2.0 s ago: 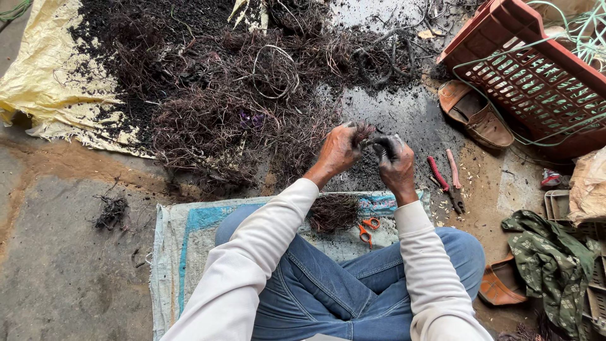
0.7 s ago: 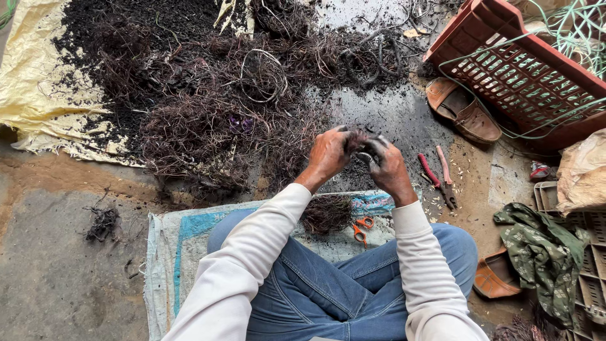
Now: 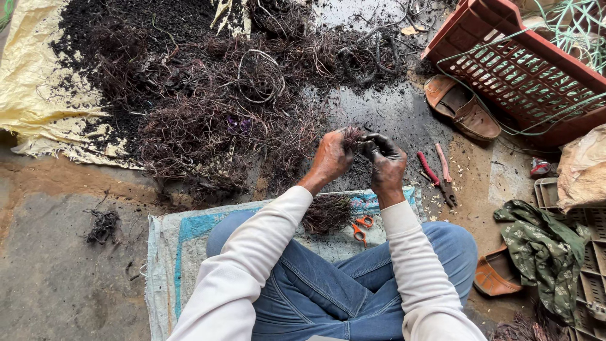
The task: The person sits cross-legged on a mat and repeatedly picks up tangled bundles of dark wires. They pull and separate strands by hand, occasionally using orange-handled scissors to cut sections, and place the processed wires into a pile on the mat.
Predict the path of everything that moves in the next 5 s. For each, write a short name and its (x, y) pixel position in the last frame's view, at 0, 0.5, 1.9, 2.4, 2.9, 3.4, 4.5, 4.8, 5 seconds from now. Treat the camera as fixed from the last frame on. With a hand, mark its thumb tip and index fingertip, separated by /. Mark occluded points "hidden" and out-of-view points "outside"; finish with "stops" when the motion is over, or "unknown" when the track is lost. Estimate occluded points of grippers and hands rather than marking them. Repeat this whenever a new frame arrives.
small bundle of dark copper wires: (352, 139) (360, 146) (372, 162) (375, 164) (371, 168) (364, 155) (363, 161) (338, 138) (345, 137)
left hand: (353, 144)/(362, 138) (359, 151)/(363, 144) (365, 167)/(374, 149) (377, 170)/(380, 151) (374, 168)/(374, 154) (368, 157)/(367, 157) (363, 165)/(371, 154) (340, 153)/(344, 141) (344, 154)/(355, 142)
right hand: (369, 144)/(369, 136) (375, 146)/(376, 138) (382, 145)/(376, 138) (388, 146)/(381, 141) (384, 146)/(375, 141) (375, 148)/(374, 141) (386, 148)/(375, 148) (399, 144)/(397, 133) (372, 152)/(378, 136)

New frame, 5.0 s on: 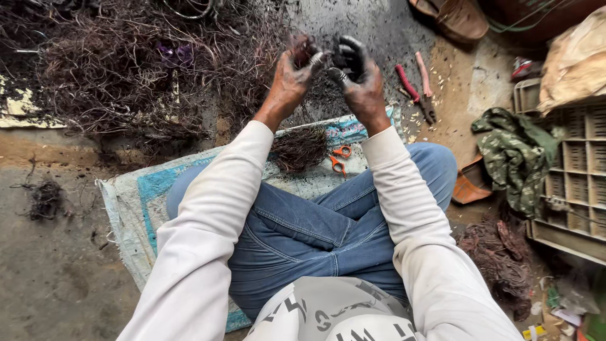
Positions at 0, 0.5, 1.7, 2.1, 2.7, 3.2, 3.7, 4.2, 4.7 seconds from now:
small bundle of dark copper wires: (302, 50) (305, 46) (303, 24) (305, 22) (300, 23) (306, 27) (311, 30) (306, 44) (290, 39)
left hand: (304, 72)/(315, 55) (318, 55)/(315, 43) (316, 35)/(312, 23) (312, 32)/(313, 23) (318, 29)/(313, 31) (316, 32)/(313, 34) (320, 38)/(312, 42) (311, 61)/(313, 41) (303, 45)/(283, 31)
right hand: (336, 66)/(341, 43) (332, 56)/(338, 38) (323, 38)/(330, 25) (320, 40)/(327, 27) (336, 31)/(338, 14) (333, 37)/(337, 25) (341, 35)/(340, 21) (358, 55)/(364, 28) (346, 112)/(346, 98)

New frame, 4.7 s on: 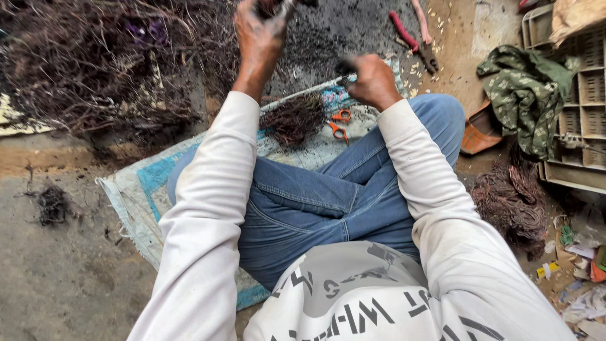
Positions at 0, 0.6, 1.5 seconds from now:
small bundle of dark copper wires: (270, 7) outside (251, 2)
orange-handled scissors: (338, 123) (344, 105) (356, 72)
left hand: (285, 12)/outside (276, 6)/(246, 8) (278, 10)/(264, 7)
right hand: (341, 82)/(339, 66) (335, 118)/(336, 111) (355, 76)/(343, 55)

